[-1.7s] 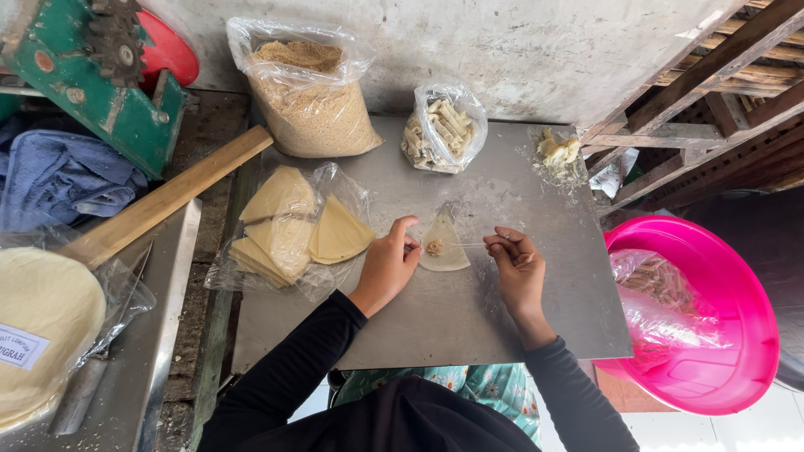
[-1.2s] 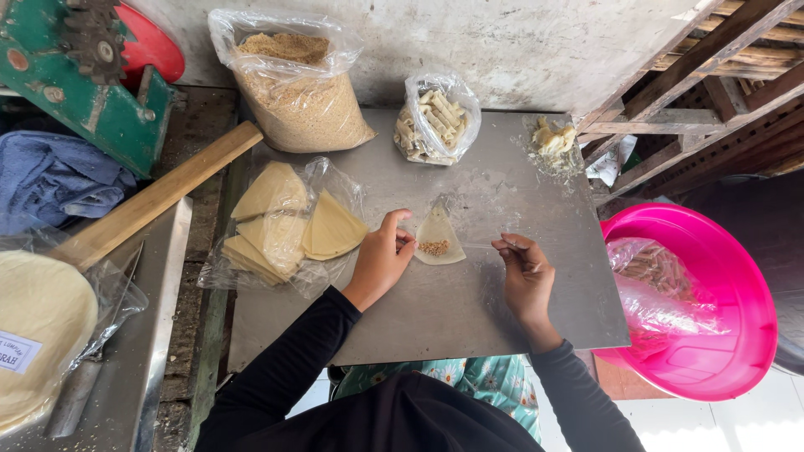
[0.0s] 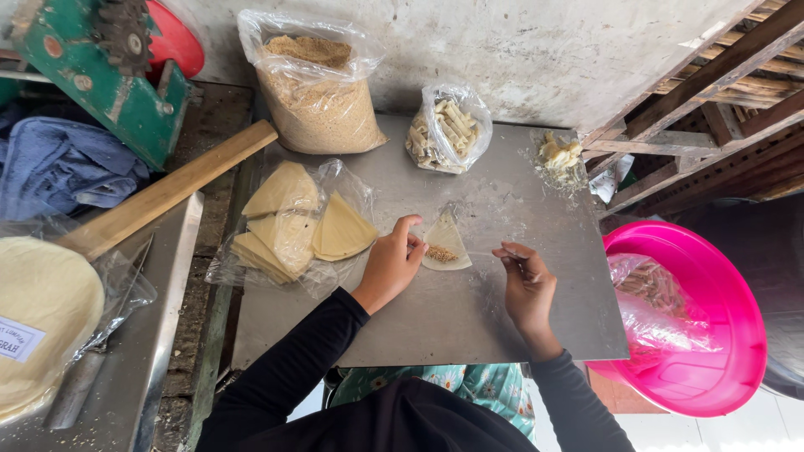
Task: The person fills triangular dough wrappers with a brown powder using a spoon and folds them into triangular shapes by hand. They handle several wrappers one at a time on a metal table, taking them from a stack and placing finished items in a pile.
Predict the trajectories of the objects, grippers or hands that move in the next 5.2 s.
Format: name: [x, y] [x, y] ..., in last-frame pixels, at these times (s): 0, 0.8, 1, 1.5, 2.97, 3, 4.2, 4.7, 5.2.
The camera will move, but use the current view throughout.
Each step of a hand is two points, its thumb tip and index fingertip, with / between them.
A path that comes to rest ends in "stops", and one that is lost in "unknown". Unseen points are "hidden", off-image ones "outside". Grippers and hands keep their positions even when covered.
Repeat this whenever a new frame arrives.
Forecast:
left hand: [425, 245]/[419, 221] [430, 248]/[429, 221] [434, 251]/[434, 223] [433, 258]/[437, 231] [431, 258]/[440, 231] [431, 257]/[438, 230] [433, 246]/[431, 216] [446, 253]/[448, 233] [443, 252]/[444, 227]
right hand: [506, 258]/[506, 247] [392, 79]/[437, 24] [475, 199]/[493, 168] [468, 256]/[472, 231] [445, 280]/[458, 216] [443, 282]/[457, 217] [443, 252]/[454, 210] [448, 254]/[459, 220] [449, 250]/[457, 213]

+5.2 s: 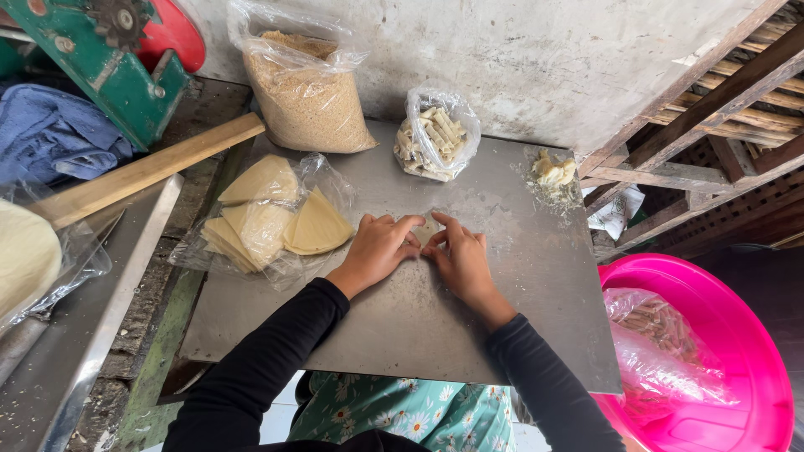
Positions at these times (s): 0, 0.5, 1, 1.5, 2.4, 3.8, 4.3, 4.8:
triangular dough wrapper: [425, 236] [426, 235] [427, 231] [426, 230] [432, 197] hidden hidden [426, 118]
left hand: [419, 251]/[421, 226] [423, 239]/[416, 214] [419, 235]/[414, 212] [423, 230]/[422, 215] [430, 209]/[426, 186] [488, 161]/[484, 118] [449, 147]/[449, 119] [303, 208]/[297, 192]
right hand: [426, 251]/[436, 212] [428, 242]/[442, 211] [431, 239]/[437, 214] [434, 236]/[437, 209] [435, 192]/[451, 174] [505, 170]/[516, 161] [508, 174]/[518, 166] [506, 179]/[516, 169]

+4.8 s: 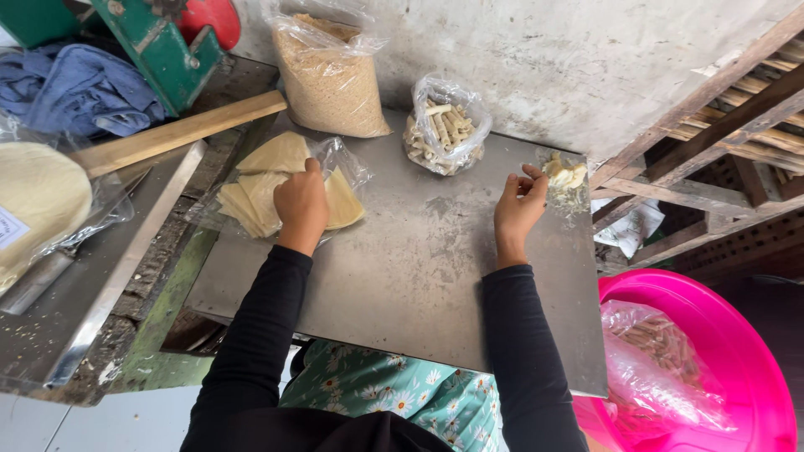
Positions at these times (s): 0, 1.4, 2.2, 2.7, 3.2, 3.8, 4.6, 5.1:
triangular dough wrapper: [340, 202] [429, 243] [432, 243] [427, 241] stops
left hand: [314, 186]/[311, 170] [429, 225]/[441, 210] [425, 230]/[420, 203] [416, 233]/[417, 206] stops
right hand: [513, 177]/[524, 169] [571, 211]/[562, 179] [499, 224]/[488, 204] [471, 240]/[439, 221] [477, 236]/[445, 208] [463, 232]/[444, 211] [406, 43]/[403, 15] [373, 37]/[371, 7]

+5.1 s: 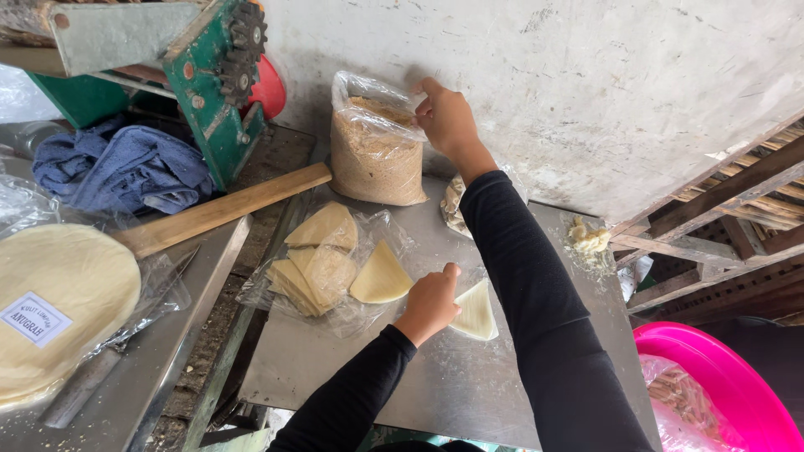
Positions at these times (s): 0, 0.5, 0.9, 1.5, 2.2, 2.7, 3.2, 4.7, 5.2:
clear plastic spoon: hidden [409, 107] [428, 88] [416, 97] [435, 104] [480, 151] [505, 307] [547, 251] hidden
left hand: [458, 307]/[453, 273] [452, 307]/[452, 273] [453, 301]/[455, 273] [443, 296]/[448, 284] [445, 305]/[446, 288] [447, 336]/[445, 284] [446, 316]/[446, 278] [456, 301]/[455, 271] [450, 308]/[454, 269]
right hand: [417, 118]/[416, 92] [426, 112]/[427, 86] [443, 82]/[452, 62] [435, 105]/[441, 84] [458, 100]/[471, 86] [516, 154]/[531, 140] [536, 306]/[545, 290] [577, 266]/[599, 256] [422, 122]/[458, 91]

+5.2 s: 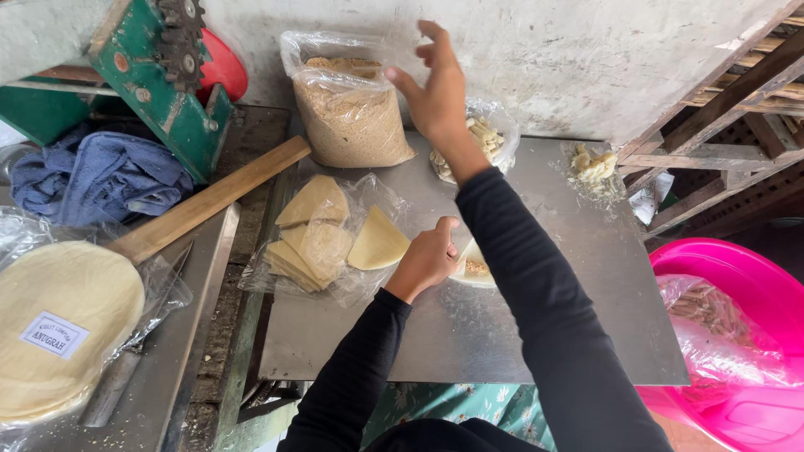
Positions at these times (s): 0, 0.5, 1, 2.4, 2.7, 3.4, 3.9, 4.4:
left hand: [453, 261]/[452, 221] [459, 259]/[454, 221] [474, 266]/[470, 227] stops
right hand: [389, 70]/[421, 26] [495, 273]/[508, 240] [503, 274]/[516, 243] [505, 271]/[486, 244] [503, 282]/[482, 251] [499, 274]/[485, 250] stops

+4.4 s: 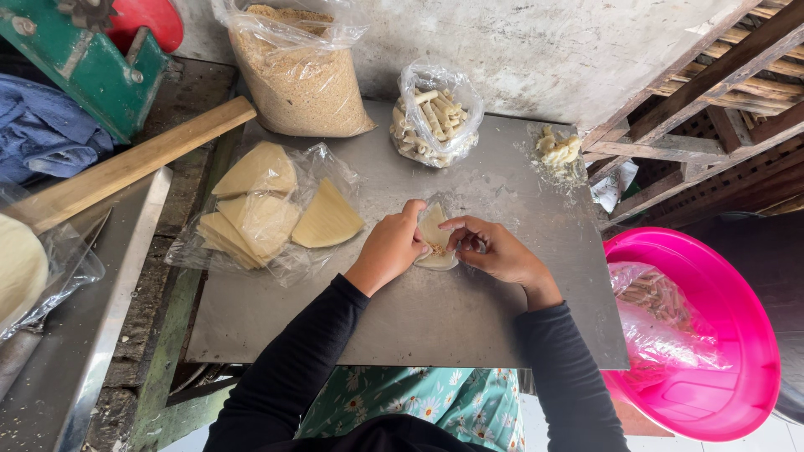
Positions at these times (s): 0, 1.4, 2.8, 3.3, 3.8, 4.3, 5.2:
left hand: [425, 246]/[422, 207] [422, 250]/[435, 232] [426, 250]/[432, 219] [427, 234]/[426, 208] [427, 234]/[419, 207] [425, 231]/[431, 208] [427, 239]/[418, 212]
right hand: [460, 255]/[441, 230] [437, 264]/[434, 205] [438, 254]/[442, 214] [437, 240]/[458, 200] [438, 238]/[452, 206] [442, 240]/[447, 209] [438, 239]/[449, 212]

